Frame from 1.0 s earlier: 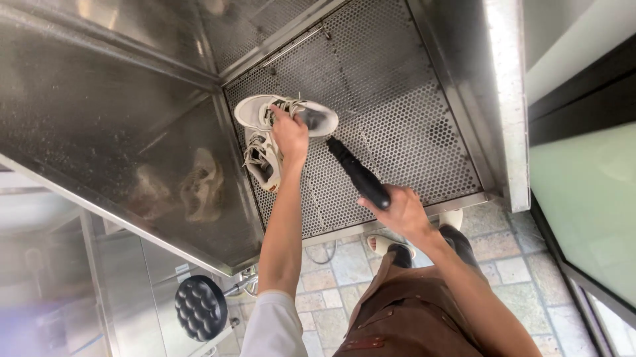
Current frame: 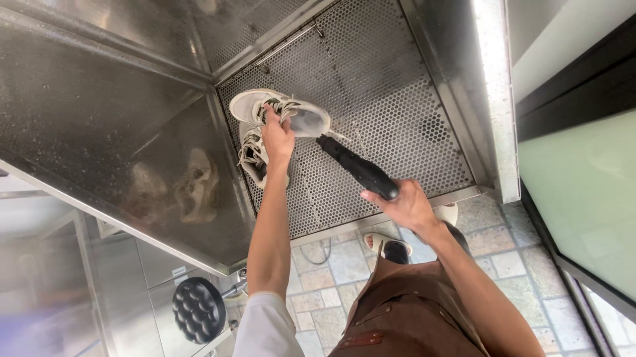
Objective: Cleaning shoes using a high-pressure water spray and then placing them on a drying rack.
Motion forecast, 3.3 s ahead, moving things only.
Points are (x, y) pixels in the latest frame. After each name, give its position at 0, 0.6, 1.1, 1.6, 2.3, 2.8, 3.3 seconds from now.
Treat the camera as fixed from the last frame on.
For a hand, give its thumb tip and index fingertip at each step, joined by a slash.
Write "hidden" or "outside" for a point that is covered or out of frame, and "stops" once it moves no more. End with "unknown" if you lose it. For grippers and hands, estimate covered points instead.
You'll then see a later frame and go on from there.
white Nike sneaker: (280, 112) (283, 106) (333, 139) (336, 97) (335, 113) (334, 112) (281, 222)
white Nike sneaker: (254, 155) (254, 155) (254, 155) (254, 155) (267, 155) (305, 149) (242, 231)
black spray gun with yellow trigger: (360, 170) (380, 154) (424, 169) (429, 182) (413, 127) (405, 84) (414, 85)
left hand: (286, 119)/(265, 104) (280, 113)/(272, 110) (334, 166)/(331, 159) (319, 115)/(320, 98) (295, 159)/(287, 136) (365, 147)/(340, 145) (268, 246)/(257, 236)
right hand: (365, 196)/(390, 206) (380, 185)/(395, 179) (430, 203)/(444, 204) (439, 215)/(447, 209) (411, 138)/(433, 139) (412, 96)/(425, 95) (429, 150)/(459, 118)

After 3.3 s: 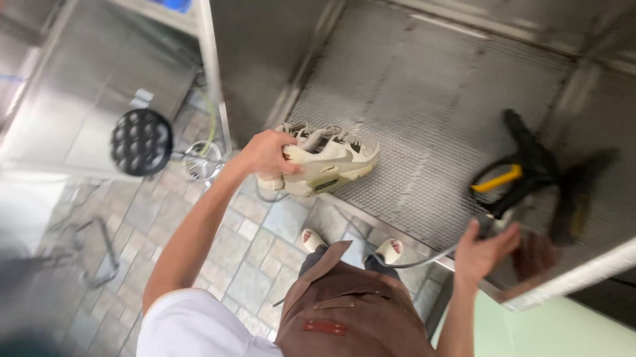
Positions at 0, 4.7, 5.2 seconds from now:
white Nike sneaker: (328, 164) outside hidden
white Nike sneaker: (293, 139) outside hidden
left hand: (300, 170)/(294, 153) outside unknown

